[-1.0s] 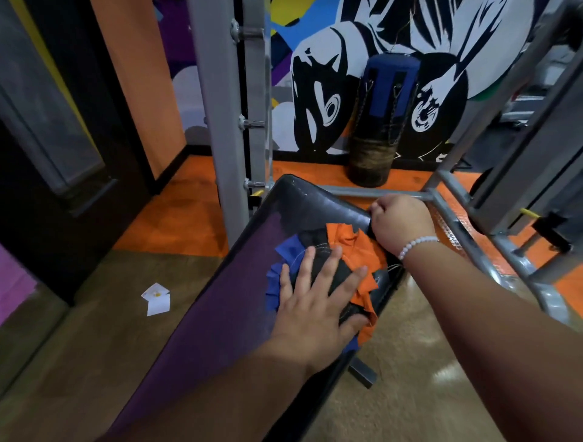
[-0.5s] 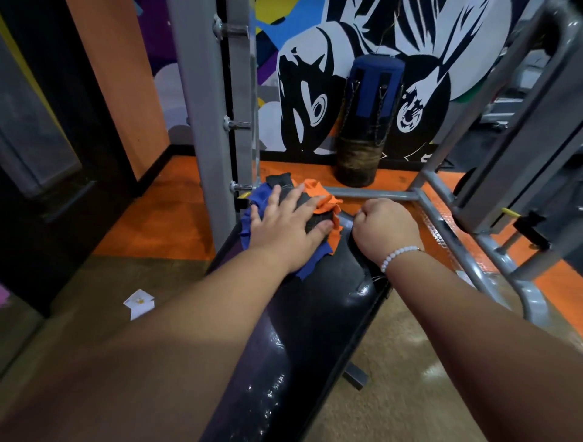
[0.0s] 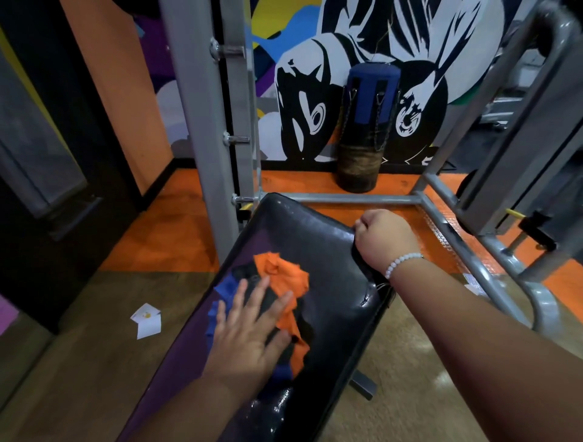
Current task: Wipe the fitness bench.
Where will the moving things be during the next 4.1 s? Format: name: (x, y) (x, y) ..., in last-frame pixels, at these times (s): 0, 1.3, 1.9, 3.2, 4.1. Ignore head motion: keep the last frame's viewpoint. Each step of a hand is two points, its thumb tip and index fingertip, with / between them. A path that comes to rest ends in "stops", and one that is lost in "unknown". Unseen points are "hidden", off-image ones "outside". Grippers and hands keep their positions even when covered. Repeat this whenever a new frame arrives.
orange, blue and black cleaning cloth: (261, 314) (275, 229) (354, 272) (318, 263) (347, 260)
left hand: (288, 333)/(291, 292) (300, 216)/(287, 206) (393, 293)/(395, 249) (351, 270)/(350, 231) (389, 251)/(377, 231)
right hand: (358, 217)/(364, 233) (365, 222)/(361, 230) (389, 203)/(378, 200) (360, 210)/(356, 223) (380, 195)/(375, 209)

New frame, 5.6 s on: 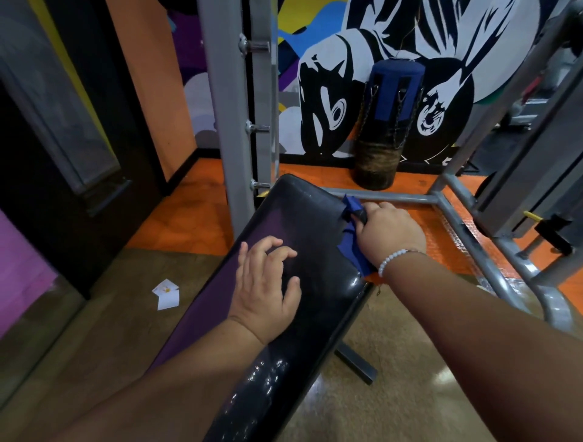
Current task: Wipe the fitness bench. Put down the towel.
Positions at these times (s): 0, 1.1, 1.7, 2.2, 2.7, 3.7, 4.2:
orange, blue and black cleaning cloth: (359, 239) (298, 366) (244, 323) (157, 332) outside hidden outside
left hand: (294, 278)/(291, 252) (253, 290)/(257, 286) (238, 287)/(246, 289) (139, 299)/(157, 291) outside unknown
right hand: (356, 212)/(366, 205) (288, 425)/(261, 381) (245, 362)/(251, 305) (153, 321)/(177, 263) outside unknown

